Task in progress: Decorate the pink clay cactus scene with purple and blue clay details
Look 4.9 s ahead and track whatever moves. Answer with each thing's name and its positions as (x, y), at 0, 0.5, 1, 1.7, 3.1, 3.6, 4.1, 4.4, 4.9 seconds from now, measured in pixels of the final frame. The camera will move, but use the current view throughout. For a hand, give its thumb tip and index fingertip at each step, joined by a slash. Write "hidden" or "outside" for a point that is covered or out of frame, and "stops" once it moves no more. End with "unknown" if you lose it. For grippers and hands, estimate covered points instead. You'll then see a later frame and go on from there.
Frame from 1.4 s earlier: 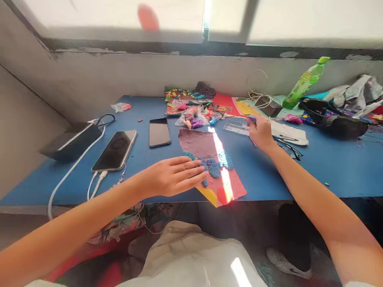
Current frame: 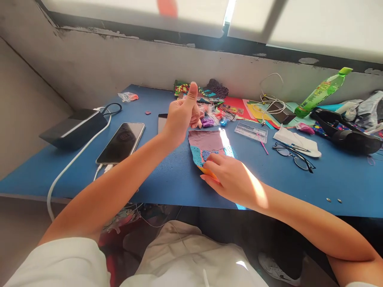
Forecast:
pink clay sheet with blue cacti: (209, 151) (219, 184) (233, 154) (227, 155) (215, 162) stops
purple clay lump: hidden hidden hidden hidden hidden (208, 134) (213, 132) (216, 135) (226, 130)
left hand: (200, 81)/(190, 117) (240, 129)/(215, 136) (226, 117)/(202, 124) (218, 104)/(201, 132) (196, 108)/(185, 127) (218, 116)/(213, 133) (219, 133)/(218, 140) (230, 128)/(216, 148) (225, 129)/(222, 136)
right hand: (202, 177)/(207, 177) (291, 217)/(268, 224) (284, 108)/(267, 104) (258, 107)/(251, 122) (227, 127)/(233, 139) (227, 134)/(228, 137) (216, 147)/(218, 133) (213, 151)/(216, 130) (228, 132)/(227, 133)

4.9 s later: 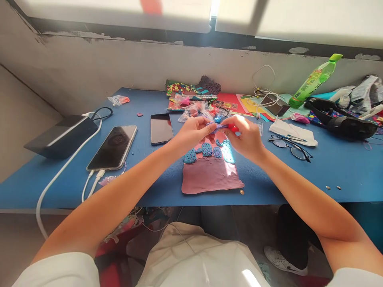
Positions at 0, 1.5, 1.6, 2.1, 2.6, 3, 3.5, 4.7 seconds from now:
purple clay lump: (218, 126) (214, 134) (214, 132) (217, 135) (221, 124) (217, 124) (214, 138) (215, 135)
left hand: (217, 125)/(215, 131) (223, 135)/(216, 142) (217, 130)/(213, 138) (224, 131)/(216, 147) (213, 125)/(211, 137) (204, 117)/(204, 125) (210, 127)/(218, 146) (213, 126)/(214, 140)
right hand: (220, 127)/(220, 128) (225, 136)/(218, 138) (225, 134)/(216, 134) (215, 144)/(210, 131) (229, 123)/(231, 132) (226, 127)/(226, 126) (213, 141)/(209, 129) (218, 138)/(219, 136)

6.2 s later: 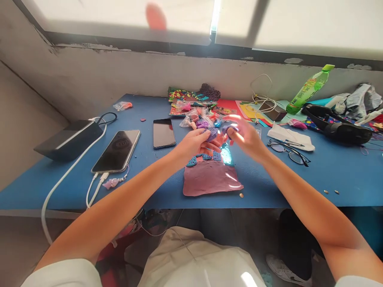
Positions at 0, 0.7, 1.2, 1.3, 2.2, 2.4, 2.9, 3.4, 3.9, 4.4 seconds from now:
purple clay lump: (217, 132) (217, 133) (216, 126) (214, 128) (211, 146) (212, 143) (216, 132) (211, 138) (212, 147) (214, 142)
left hand: (211, 132)/(215, 139) (218, 135)/(215, 141) (204, 124)/(204, 129) (206, 126)/(204, 133) (225, 143)/(221, 152) (223, 143)/(217, 152) (207, 131)/(204, 140) (207, 120)/(197, 138) (225, 150)/(210, 165) (221, 138)/(209, 150)
right hand: (228, 128)/(221, 121) (221, 134)/(218, 138) (227, 129)/(224, 119) (223, 134)/(224, 111) (217, 146)/(212, 149) (222, 144)/(212, 147) (226, 131)/(224, 131) (219, 141)/(217, 132) (214, 152)/(211, 148) (222, 141)/(217, 144)

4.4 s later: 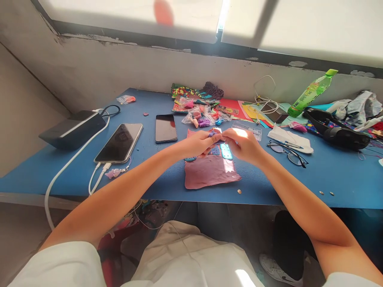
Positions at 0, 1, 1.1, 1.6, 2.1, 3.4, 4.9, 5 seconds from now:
purple clay lump: (215, 137) (213, 138) (211, 133) (216, 131) (213, 130) (206, 136) hidden hidden
left hand: (223, 134)/(211, 145) (219, 139)/(213, 148) (215, 133)/(211, 141) (220, 123)/(218, 137) (219, 131)/(213, 140) (214, 140)/(213, 144) (220, 162)/(216, 165) (219, 162)/(217, 164)
right hand: (224, 137)/(219, 140) (211, 149)/(224, 143) (213, 148)/(222, 141) (221, 139)/(221, 138) (221, 138)/(220, 133) (232, 121)/(229, 124) (220, 138)/(217, 142) (220, 137)/(219, 140)

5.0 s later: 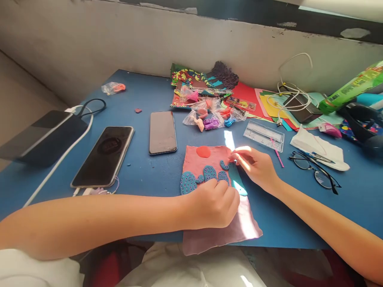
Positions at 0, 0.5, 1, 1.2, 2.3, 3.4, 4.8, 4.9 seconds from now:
left hand: (232, 195)/(228, 196) (233, 209)/(229, 200) (227, 203)/(224, 200) (227, 204)/(223, 201) (240, 214)/(245, 200) (231, 189)/(233, 190) (242, 224)/(224, 195) (242, 223)/(225, 195)
right hand: (234, 155)/(232, 157) (237, 161)/(232, 159) (229, 164)/(223, 165) (233, 161)/(225, 161) (247, 171)/(234, 166) (248, 174)/(246, 183) (233, 168)/(226, 168) (232, 168)/(226, 169)

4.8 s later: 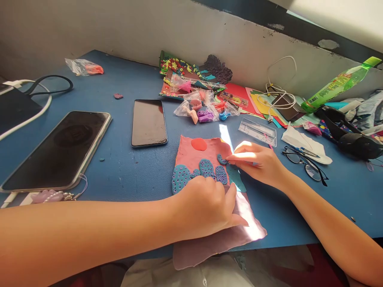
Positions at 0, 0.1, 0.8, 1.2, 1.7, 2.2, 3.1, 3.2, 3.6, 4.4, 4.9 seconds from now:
purple clay lump: hidden hidden hidden (232, 184) (231, 179) (236, 211) hidden hidden hidden hidden hidden
left hand: (249, 224)/(224, 192) (249, 224)/(225, 192) (249, 222)/(224, 192) (240, 188)/(255, 171) (244, 180)/(242, 177) (253, 215)/(244, 209) (239, 207)/(223, 216) (246, 213)/(224, 213) (240, 204)/(232, 186) stops
right hand: (233, 161)/(225, 162) (232, 162)/(225, 162) (242, 163)/(228, 166) (250, 174)/(243, 175) (245, 187)/(241, 189) (266, 165)/(261, 172) (239, 157)/(240, 160) (236, 154)/(234, 156) (241, 152)/(233, 153) (235, 158)/(228, 159) (235, 156)/(231, 158)

